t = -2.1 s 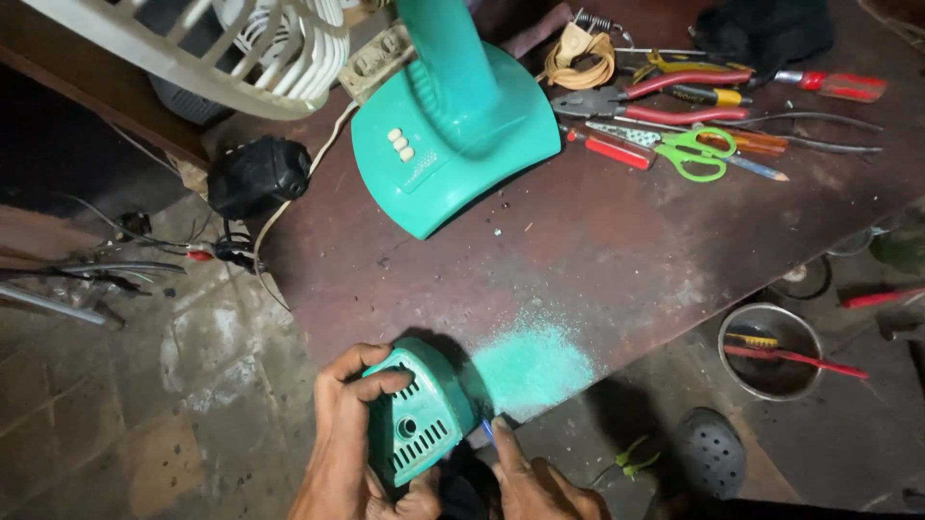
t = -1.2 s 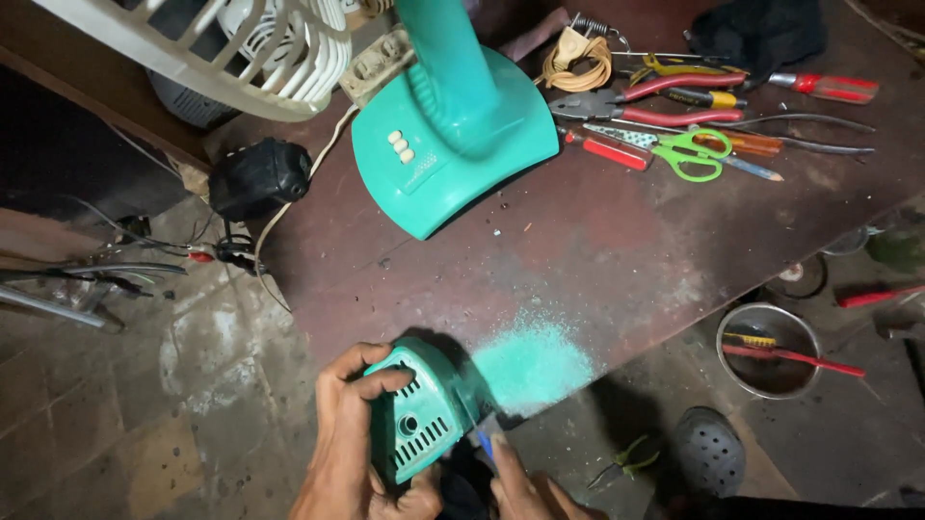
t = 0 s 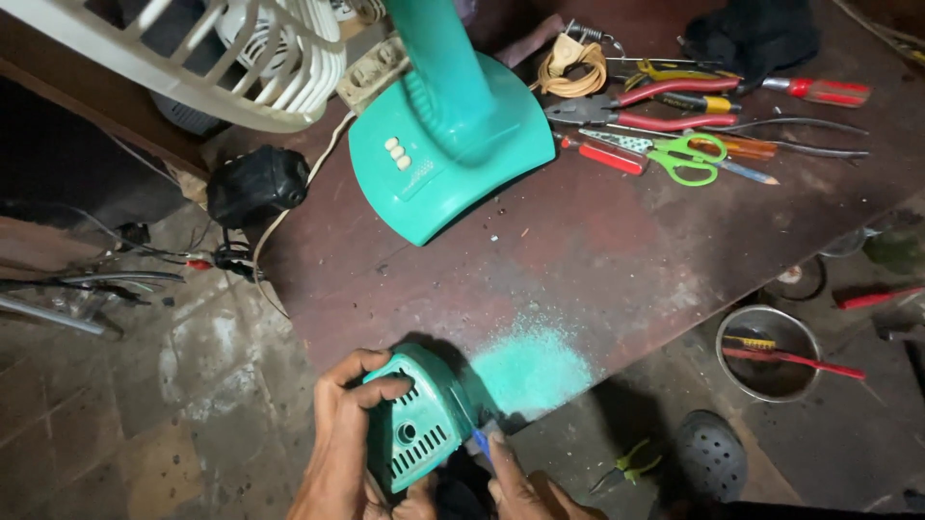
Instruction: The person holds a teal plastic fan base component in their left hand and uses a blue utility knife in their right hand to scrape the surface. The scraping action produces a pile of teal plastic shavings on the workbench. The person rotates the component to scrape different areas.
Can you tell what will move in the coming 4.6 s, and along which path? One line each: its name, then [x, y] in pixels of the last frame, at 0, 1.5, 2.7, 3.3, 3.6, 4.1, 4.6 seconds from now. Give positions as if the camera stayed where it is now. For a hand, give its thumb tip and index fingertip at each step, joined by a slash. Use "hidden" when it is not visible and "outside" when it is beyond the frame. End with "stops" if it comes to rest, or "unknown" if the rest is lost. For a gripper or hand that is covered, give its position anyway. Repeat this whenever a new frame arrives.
blue utility knife: [483, 443] [489, 427] [479, 440] [479, 424] [480, 435] [468, 429] [477, 432]
right hand: [496, 490]/[493, 439] [503, 459]/[493, 420] [487, 474]/[485, 450] [486, 453]/[481, 418] [496, 509]/[492, 435] [486, 454]/[476, 426] [492, 459]/[483, 421]

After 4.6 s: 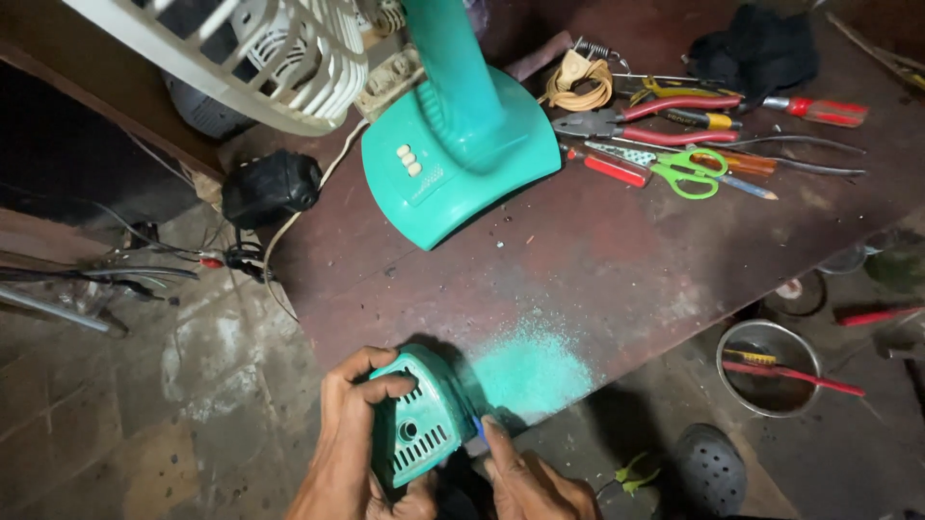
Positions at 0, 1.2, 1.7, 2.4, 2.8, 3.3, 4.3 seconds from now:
right hand: [493, 456]/[487, 417] [498, 455]/[491, 404] [496, 483]/[492, 429] [497, 487]/[495, 430] [493, 472]/[493, 433] [501, 473]/[498, 434] unknown

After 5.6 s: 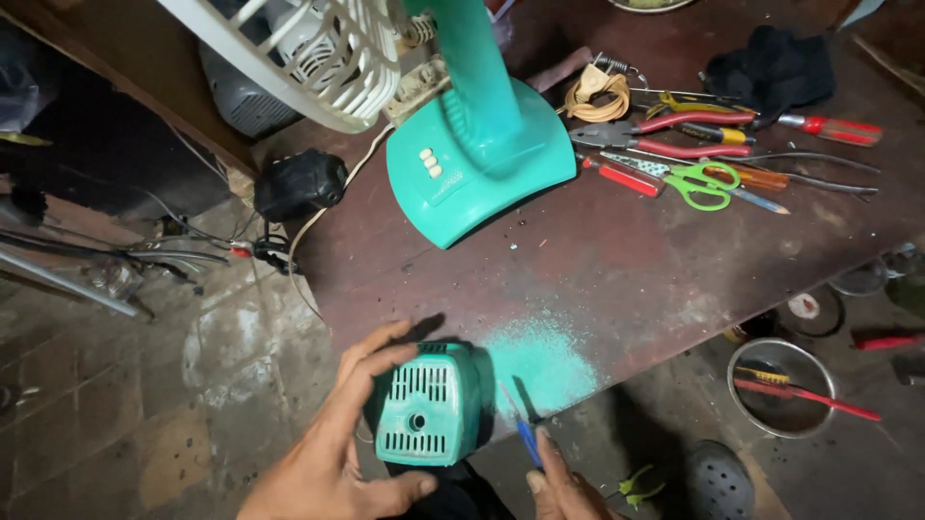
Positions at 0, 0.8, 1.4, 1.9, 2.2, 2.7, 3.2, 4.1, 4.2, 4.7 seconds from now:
teal vented plastic fan housing: [428, 404] [438, 408] [449, 399] [439, 380] [458, 384] [540, 300] [572, 303] stops
blue utility knife: [529, 441] [495, 443] [527, 439] [550, 437] [523, 425] [627, 411] [683, 416] [654, 330] [653, 326] [656, 320]
left hand: [429, 467]/[419, 351] [476, 450]/[389, 361] [491, 432]/[409, 350] [480, 418]/[402, 329] [498, 423]/[422, 327] [517, 350]/[553, 229] [530, 328]/[605, 246] [553, 299]/[614, 253] stops
right hand: [527, 479]/[538, 434] [507, 485]/[509, 451] unknown

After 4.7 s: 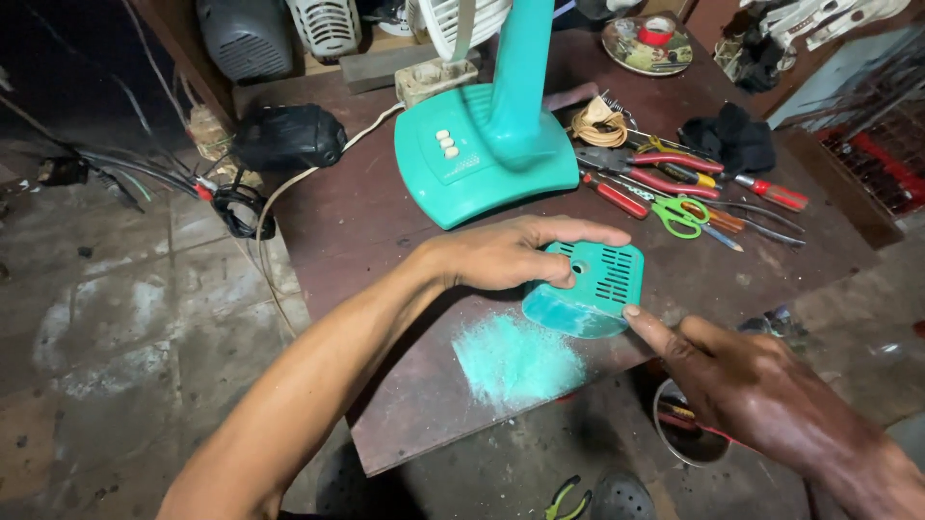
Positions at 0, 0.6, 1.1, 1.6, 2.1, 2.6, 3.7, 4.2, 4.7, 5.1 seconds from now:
blue utility knife: [643, 319] [637, 319] [633, 321] [634, 324] [637, 322] [634, 326] [632, 333] [625, 341] stops
right hand: [668, 402]/[638, 318] [674, 394]/[631, 316] [673, 392]/[629, 320] [670, 400]/[630, 320] [687, 371]/[634, 320] [691, 356]/[643, 328] [666, 366]/[635, 333] [669, 374]/[628, 343] [680, 378]/[628, 340] [674, 380]/[622, 342]

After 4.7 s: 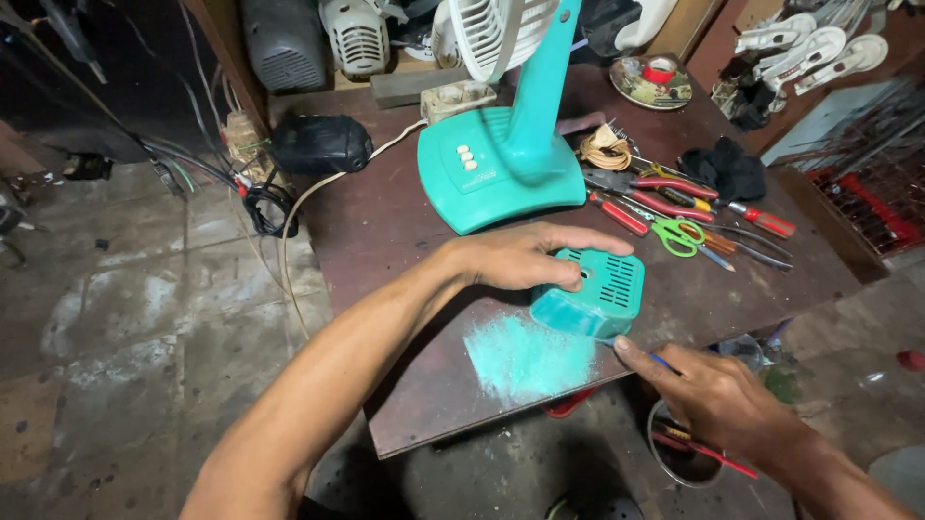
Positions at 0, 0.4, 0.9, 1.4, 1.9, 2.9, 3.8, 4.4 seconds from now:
blue utility knife: [632, 348] [629, 347] [626, 347] [631, 348] [629, 352] [620, 352] [649, 328] [648, 332]
right hand: [675, 387]/[628, 348] [670, 387]/[622, 348] [664, 388]/[620, 344] [679, 391]/[624, 345] [684, 399]/[623, 350] [669, 402]/[610, 346] [675, 366]/[634, 327] [679, 367]/[640, 327]

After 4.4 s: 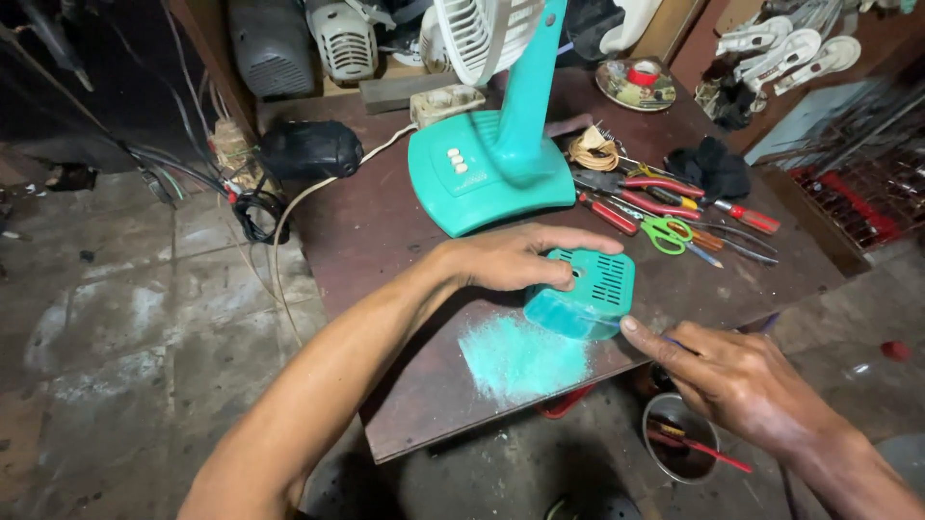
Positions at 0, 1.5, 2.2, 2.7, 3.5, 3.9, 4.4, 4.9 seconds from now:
blue utility knife: [640, 329] [637, 342] [633, 346] stops
right hand: [671, 363]/[632, 325] [671, 364]/[635, 336] [665, 366]/[621, 340] [673, 357]/[625, 336] [659, 370]/[617, 339] [661, 363]/[628, 333] [666, 367]/[626, 337] [657, 368]/[622, 340]

